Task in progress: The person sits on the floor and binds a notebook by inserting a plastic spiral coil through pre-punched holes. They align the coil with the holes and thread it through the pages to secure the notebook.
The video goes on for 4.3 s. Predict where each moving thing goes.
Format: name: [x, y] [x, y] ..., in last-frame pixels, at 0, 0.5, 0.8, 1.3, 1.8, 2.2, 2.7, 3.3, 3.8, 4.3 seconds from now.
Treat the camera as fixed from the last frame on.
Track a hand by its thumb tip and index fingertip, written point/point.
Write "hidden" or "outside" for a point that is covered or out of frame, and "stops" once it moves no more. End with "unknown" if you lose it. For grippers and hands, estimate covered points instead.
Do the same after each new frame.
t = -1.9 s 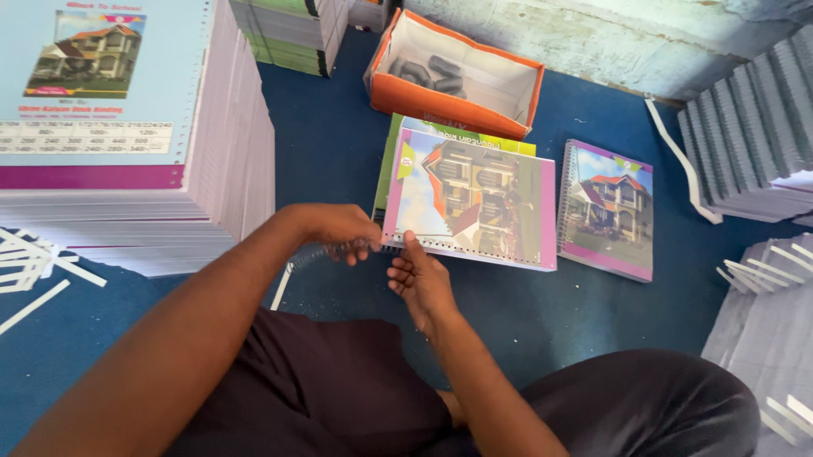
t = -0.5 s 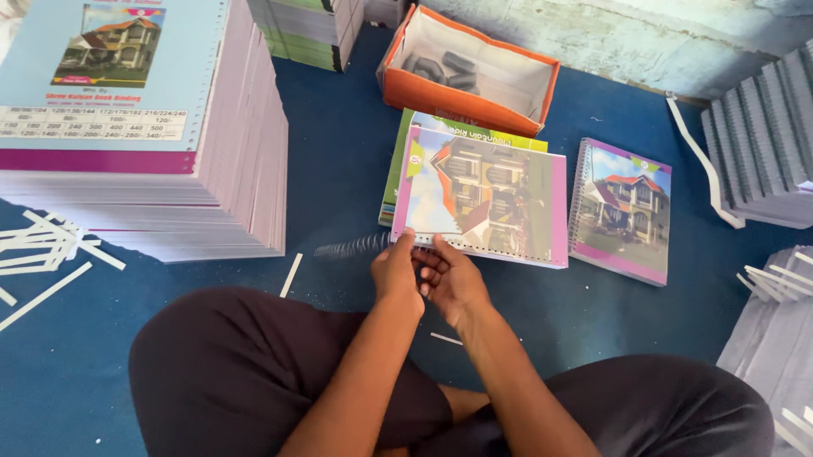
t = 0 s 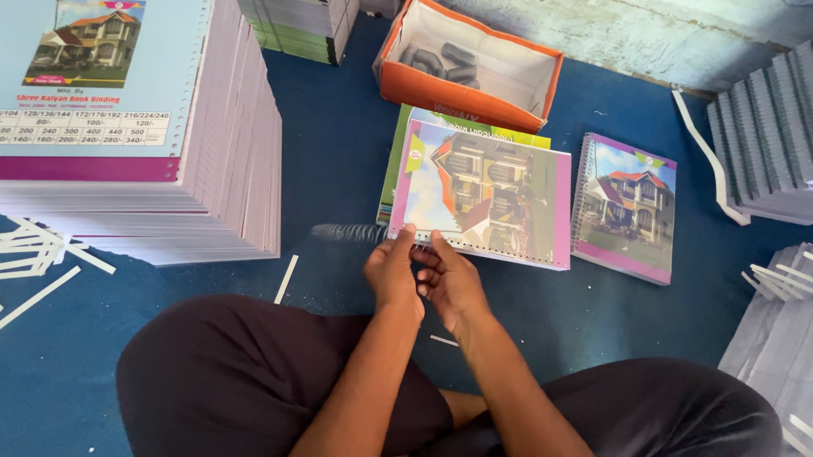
left hand: [409, 226]/[409, 241] [400, 228]/[407, 233] [405, 224]/[397, 238] [404, 235]/[411, 234] [411, 221]/[415, 239] [408, 229]/[411, 233] [404, 227]/[406, 231] [404, 227]/[404, 234] [405, 237]/[400, 224] [410, 220]/[413, 231]
right hand: [439, 234]/[422, 248] [442, 235]/[425, 256] [435, 244]/[428, 236] [435, 239]/[426, 250] [432, 247]/[434, 234] [443, 236]/[430, 243] [449, 234]/[429, 255] [441, 241]/[434, 247] stops

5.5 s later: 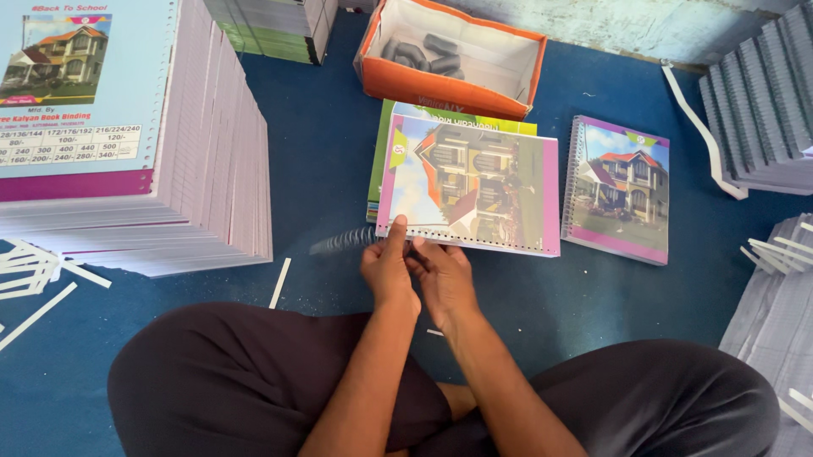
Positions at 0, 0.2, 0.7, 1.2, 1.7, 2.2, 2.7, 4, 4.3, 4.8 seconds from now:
left hand: [399, 219]/[395, 237] [386, 224]/[397, 226] [395, 213]/[408, 231] [390, 228]/[397, 226] [390, 228]/[396, 227] [390, 232]/[392, 228] [396, 214]/[403, 223] [392, 224]/[390, 233] [386, 224]/[398, 227] [393, 220]/[392, 235]
right hand: [422, 238]/[423, 229] [424, 236]/[426, 228] [435, 235]/[422, 239] [440, 229]/[423, 242] [440, 229]/[425, 248] [435, 235]/[426, 236] [433, 238]/[433, 231] [430, 239]/[431, 232] [436, 234]/[433, 238] [434, 245]/[427, 247]

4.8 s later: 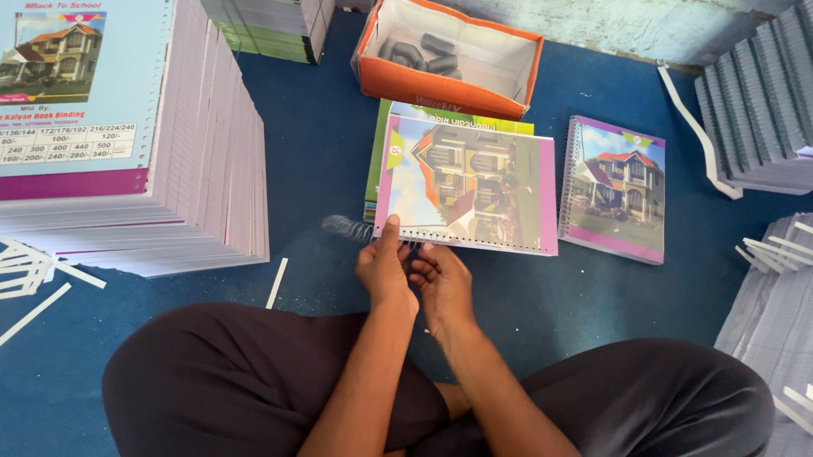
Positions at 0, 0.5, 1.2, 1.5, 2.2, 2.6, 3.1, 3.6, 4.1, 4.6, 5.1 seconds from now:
left hand: [392, 220]/[391, 236] [395, 226]/[395, 226] [394, 222]/[393, 235] [381, 223]/[394, 224] [385, 224]/[394, 223] [395, 219]/[390, 237] [400, 225]/[393, 234] [392, 229]/[379, 223] [391, 224]/[387, 227] [403, 220]/[397, 223] [400, 224]/[401, 238]
right hand: [432, 245]/[426, 248] [443, 237]/[428, 249] [443, 235]/[435, 230] [437, 235]/[436, 233] [434, 233]/[428, 241] [425, 241]/[424, 240] [440, 230]/[427, 242] [455, 227]/[433, 244] [436, 234]/[437, 233] [431, 238]/[433, 234] [437, 235]/[429, 237]

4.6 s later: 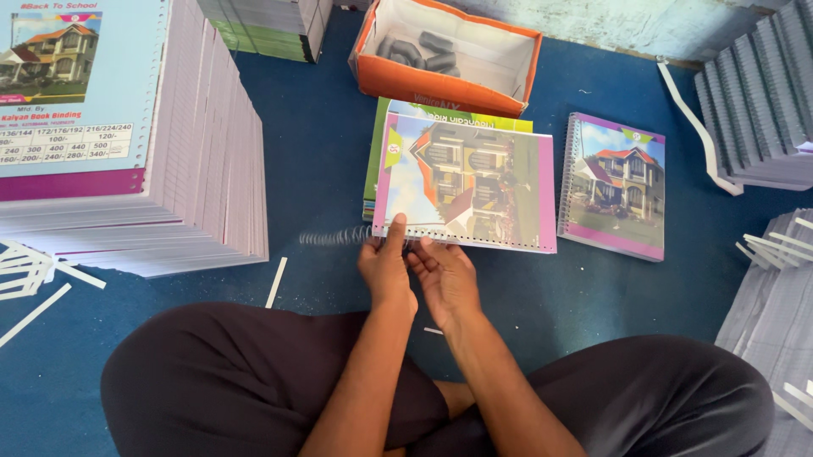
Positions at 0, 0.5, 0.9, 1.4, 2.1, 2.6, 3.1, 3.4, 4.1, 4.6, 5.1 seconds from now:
left hand: [400, 219]/[395, 222] [397, 224]/[398, 238] [393, 222]/[396, 234] [392, 224]/[391, 226] [397, 229]/[392, 226] [395, 216]/[397, 230] [402, 227]/[397, 227] [401, 218]/[398, 231] [394, 229]/[390, 228] [380, 225]/[390, 223] [386, 216]/[391, 232]
right hand: [429, 237]/[431, 233] [435, 234]/[427, 236] [437, 232]/[435, 240] [452, 236]/[434, 238] [458, 228]/[436, 237] [451, 234]/[437, 238] [450, 230]/[437, 235] [456, 234]/[439, 235] [454, 230]/[438, 236] [443, 230]/[443, 232] [431, 238]/[432, 232]

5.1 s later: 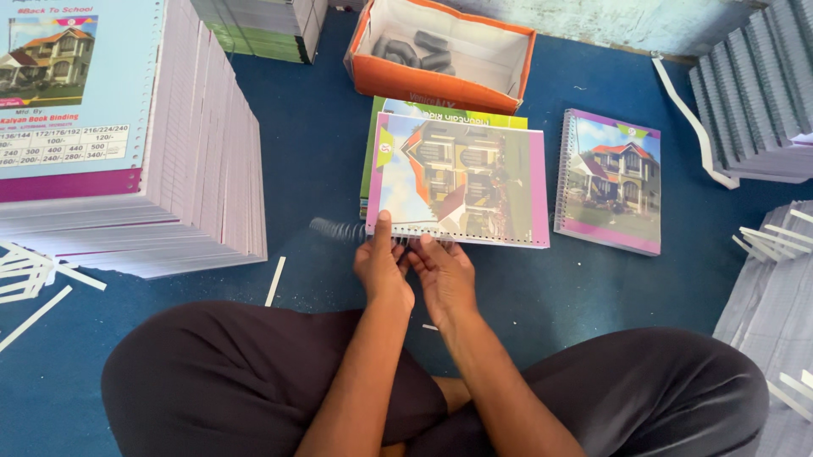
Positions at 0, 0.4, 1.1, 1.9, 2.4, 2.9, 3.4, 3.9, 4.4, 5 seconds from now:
right hand: [427, 236]/[429, 230] [438, 224]/[426, 241] [454, 232]/[439, 235] [456, 227]/[435, 233] [453, 225]/[433, 237] [456, 233]/[440, 234] [447, 228]/[441, 227] [444, 224]/[440, 230] [433, 232]/[436, 233] [436, 235]/[425, 236]

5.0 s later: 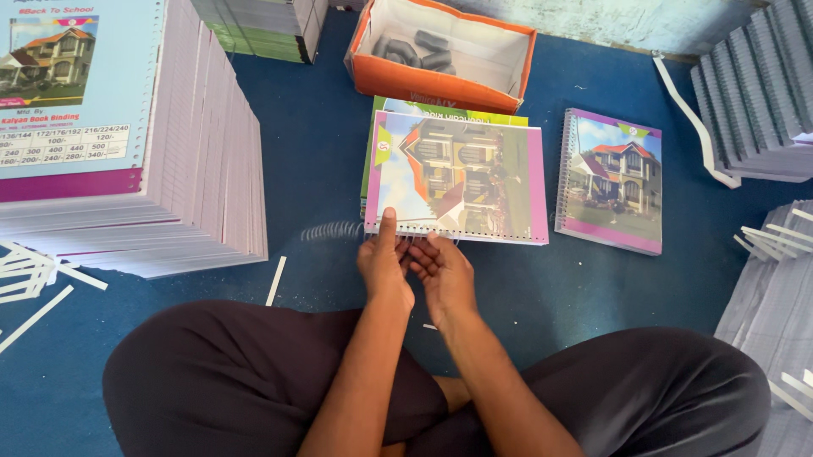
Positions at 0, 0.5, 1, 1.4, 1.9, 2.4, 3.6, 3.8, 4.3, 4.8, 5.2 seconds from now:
left hand: [388, 210]/[397, 227] [397, 217]/[394, 232] [394, 217]/[395, 226] [382, 225]/[386, 220] [389, 228]/[388, 222] [392, 223]/[391, 227] [387, 225]/[391, 220] [393, 221]/[392, 231] [377, 228]/[382, 220] [384, 216]/[381, 231] [387, 214]/[386, 224]
right hand: [436, 234]/[425, 235] [458, 229]/[433, 233] [459, 227]/[435, 234] [463, 229]/[441, 235] [463, 230]/[445, 232] [457, 228]/[445, 228] [447, 222]/[434, 235] [443, 229]/[434, 230] [436, 229]/[431, 242] [441, 231]/[431, 236] [466, 229]/[438, 234]

